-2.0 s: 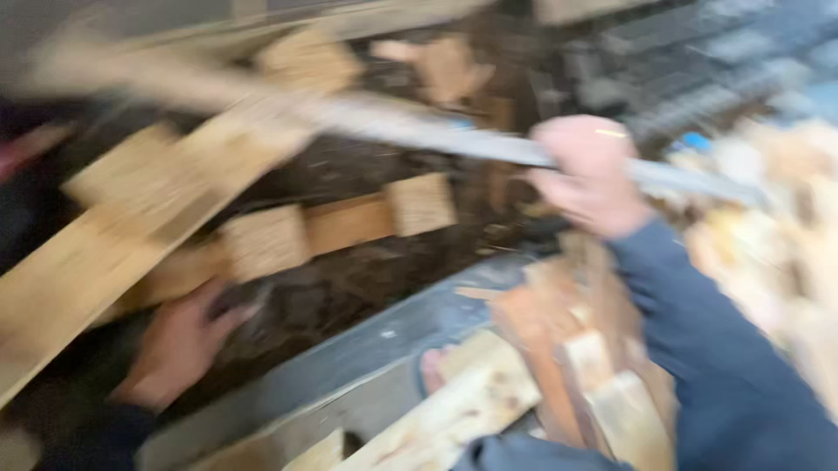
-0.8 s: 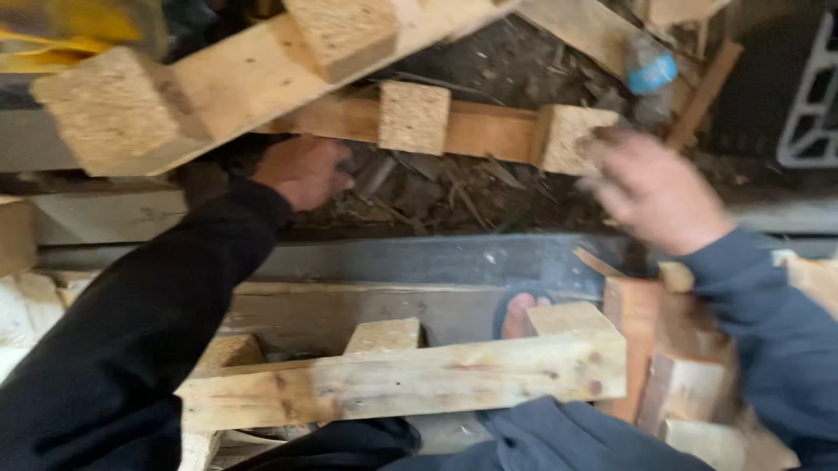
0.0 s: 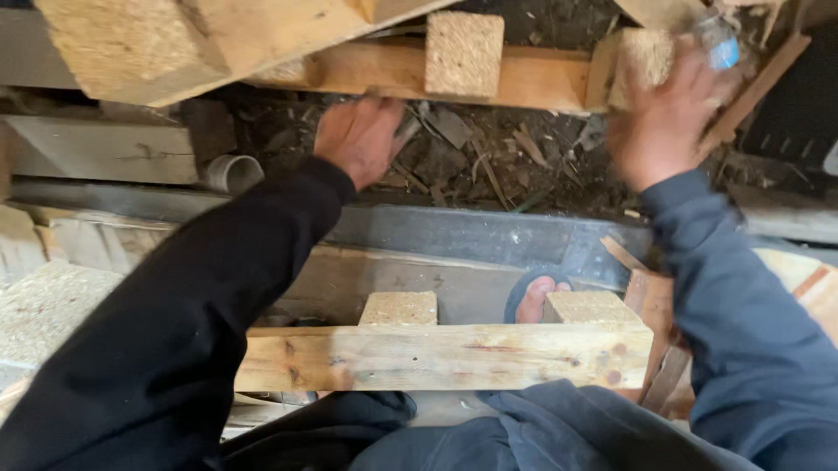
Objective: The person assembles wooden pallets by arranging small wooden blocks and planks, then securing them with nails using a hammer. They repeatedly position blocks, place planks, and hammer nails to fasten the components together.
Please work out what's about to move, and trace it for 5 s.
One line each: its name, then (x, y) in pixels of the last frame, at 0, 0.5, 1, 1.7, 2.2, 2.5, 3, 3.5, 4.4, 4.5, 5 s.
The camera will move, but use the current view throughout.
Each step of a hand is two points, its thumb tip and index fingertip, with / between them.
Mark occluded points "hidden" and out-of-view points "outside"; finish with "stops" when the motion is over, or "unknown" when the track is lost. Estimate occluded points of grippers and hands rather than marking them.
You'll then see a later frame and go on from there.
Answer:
reddish plank with three blocks: (463, 63) (463, 60) (463, 60) (466, 117) (522, 116) (523, 114) (537, 151) (422, 141) (443, 151) (438, 166) (438, 166)
wide yellowish plank with blocks: (301, 26) (301, 26) (301, 26) outside outside outside outside outside outside outside (503, 127)
left hand: (402, 135)/(394, 96) (384, 122)/(375, 121) (376, 113)/(371, 80) (404, 7)/outside (285, 138)/(279, 142) (292, 147)/(282, 146) (328, 99)/(318, 65) (274, 19)/(260, 49) (408, 7)/outside (412, 23)/outside (481, 85)/(434, 54)
right hand: (589, 129)/(590, 80) (470, 171)/(456, 138) (690, 148)/(715, 86) (462, 159)/(449, 56) (534, 167)/(541, 71) (534, 158)/(537, 68) (555, 195)/(545, 108) (431, 185)/(417, 104) (580, 182)/(630, 116) (600, 157)/(660, 79) (611, 156)/(615, 114)

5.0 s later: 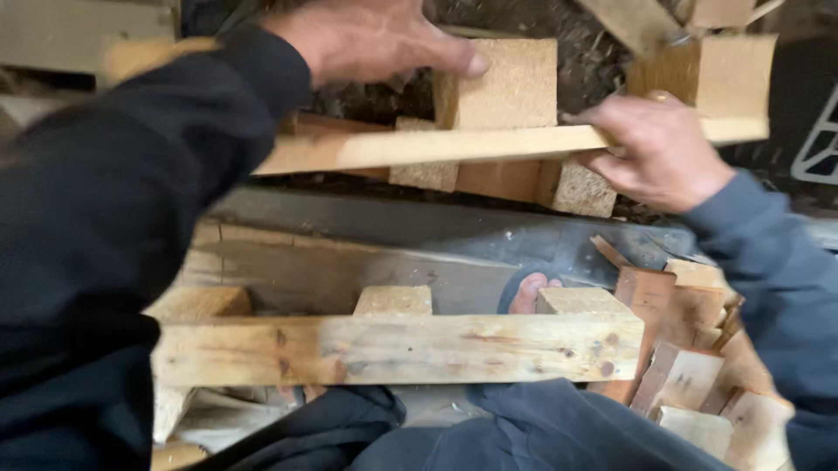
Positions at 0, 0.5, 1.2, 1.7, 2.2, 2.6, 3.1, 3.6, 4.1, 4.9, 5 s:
wide yellowish plank with blocks: (484, 128) (516, 138) (470, 161) (310, 116) stops
pale knotty plank with three blocks: (399, 348) (399, 348) (399, 348) (399, 327) (465, 150) (441, 141) (427, 156) (387, 151) (383, 161) stops
weathered plank with three blocks: hidden hidden hidden outside outside outside outside outside outside (13, 266) (15, 256)
left hand: (465, 89)/(423, 61) (440, 107)/(401, 80) (365, 156)/(360, 102) (290, 362)/(268, 318) (314, 151)/(310, 136) (351, 176)/(322, 158) (210, 116)/(188, 120) (181, 123)/(132, 96) (123, 267)/outside (130, 253)/outside (134, 243)/(22, 262)
right hand: (582, 166)/(585, 128) (618, 114)/(651, 140) (537, 149)/(543, 119) (484, 342)/(497, 302) (571, 201)/(566, 164) (497, 194)/(507, 148) (468, 191)/(477, 102) (461, 171)/(466, 77) (311, 219)/(290, 181) (330, 279)/(290, 209) (328, 270)/(281, 185)

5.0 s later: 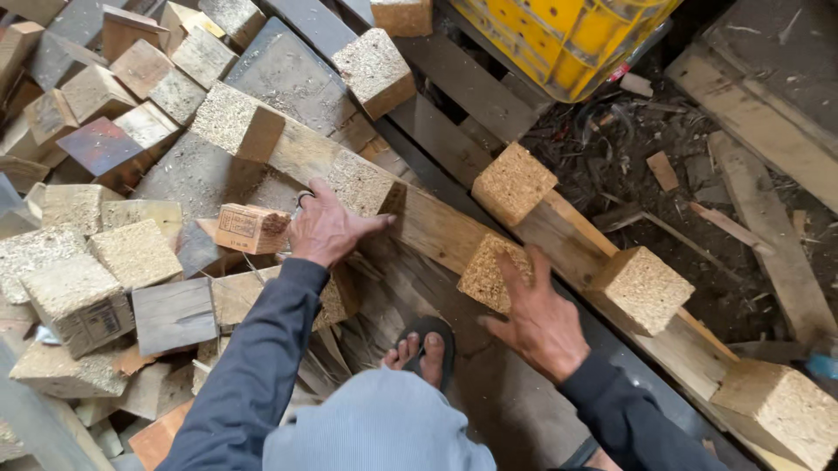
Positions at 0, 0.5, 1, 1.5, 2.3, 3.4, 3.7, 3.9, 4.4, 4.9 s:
weathered plank with three blocks: (356, 186) (400, 221) (402, 230) (652, 272) (674, 266) (640, 252) (657, 257) (645, 259) (659, 254) (659, 254)
flat dirty wooden plank: (775, 242) (775, 242) (775, 242) (775, 242) (775, 242) (775, 242) (775, 242) (775, 242) (793, 244) (789, 227)
clear plastic bottle with blue label: (821, 366) (821, 366) (821, 366) (821, 366) (821, 366) (821, 366) outside outside outside outside
left hand: (391, 222)/(319, 187) (420, 256)/(355, 196) (379, 213)/(413, 185) (576, 222)/(598, 192) (628, 263)/(656, 232) (673, 222)/(664, 190) (700, 295)/(700, 263) (668, 274)/(662, 243) (653, 271)/(652, 226) (619, 277)/(619, 249)
right hand: (491, 326)/(509, 253) (518, 315)/(532, 233) (526, 345)/(537, 268) outside (772, 371)/(794, 331) (828, 393)/(837, 369) (766, 395)/(769, 349) (785, 373)/(779, 357) (746, 308)/(812, 264) (766, 316)/(830, 275)

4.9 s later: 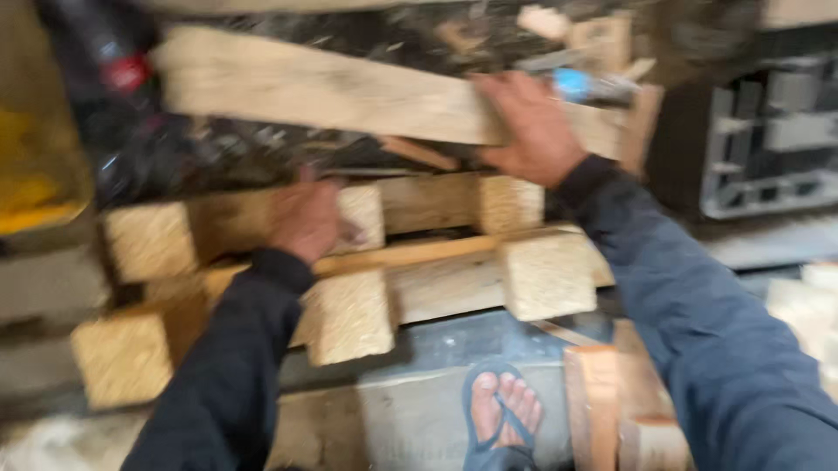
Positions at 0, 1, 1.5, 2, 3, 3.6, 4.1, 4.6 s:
pale knotty plank with three blocks: (350, 314) (350, 314) (350, 314) (350, 314) (350, 314) (350, 314) (351, 283) (342, 310)
flat dirty wooden plank: (386, 98) (745, 139) (636, 68) outside outside hidden hidden hidden
left hand: (363, 235)/(341, 204) (383, 212)/(353, 162) outside outside (307, 194)/(341, 197) (176, 376)/(134, 368) (135, 320)/(109, 295) (124, 352)/(130, 354)
right hand: (484, 152)/(481, 76) (779, 125)/(707, 118) (733, 10)/outside (360, 214)/(358, 218) (387, 361)/(370, 353) (361, 296)/(365, 272) (392, 316)/(364, 232) (377, 337)/(348, 262)

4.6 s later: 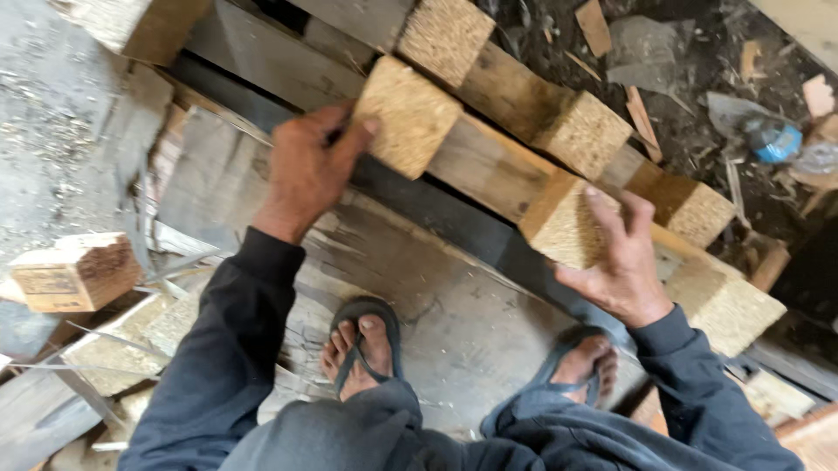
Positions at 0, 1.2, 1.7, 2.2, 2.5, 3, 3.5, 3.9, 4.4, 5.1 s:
pale knotty plank with three blocks: (566, 222) (559, 211) (565, 197) (562, 219) (550, 222) (547, 234) (574, 211) (621, 234) stops
reddish-brown wood strip: (766, 266) (766, 266) (766, 266) (766, 266) (766, 266) (766, 266) (766, 266) (766, 266) (783, 328) (716, 233)
left hand: (369, 126)/(346, 133) (492, 228)/(503, 152) (487, 226)/(499, 146) (514, 177)/(516, 137) (519, 154)/(497, 143) (512, 150)/(485, 152) (523, 141)/(502, 132) (504, 143)/(495, 131) (425, 303)/(423, 291) (633, 236)/(603, 173)
right hand: (545, 266)/(585, 187) (732, 272)/(755, 264) (750, 242)/(761, 233) (755, 278)/(750, 276) (729, 244)/(710, 261) (744, 250)/(730, 290) (800, 228)/(728, 239) outside (774, 319)/(798, 319) (741, 241)/(730, 221)

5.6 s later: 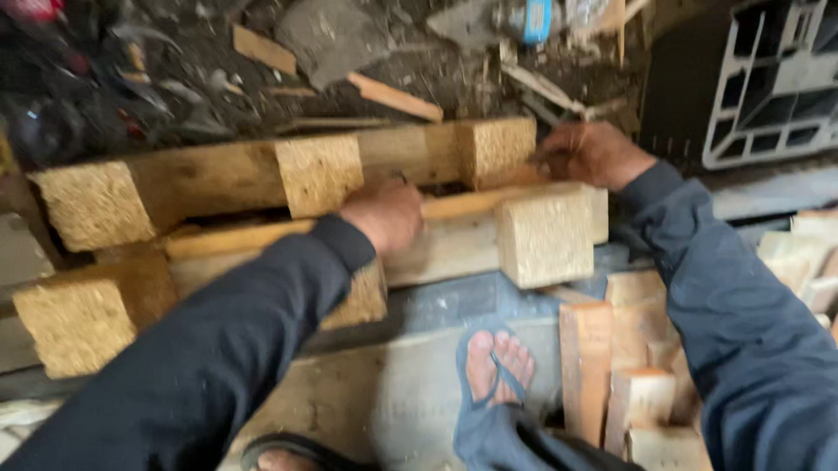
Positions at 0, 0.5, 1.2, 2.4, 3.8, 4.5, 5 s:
reddish-brown wood strip: (521, 174) (522, 181) (519, 182) (528, 152) (572, 158) stops
thin pale wood splinter: (543, 88) (543, 88) (543, 88) (543, 88) (567, 91) (512, 99) (505, 114)
left hand: (422, 233)/(407, 232) (413, 241)/(411, 231) (453, 236)/(418, 227) (484, 250)/(466, 196) (483, 240)/(463, 198) (484, 242)/(462, 203) (485, 245)/(476, 186)
right hand: (543, 173)/(532, 161) (555, 174)/(541, 161) (535, 185)/(527, 174) (556, 135)/(535, 130) (542, 66)/(549, 54) (525, 17)/outside (509, 12)/outside

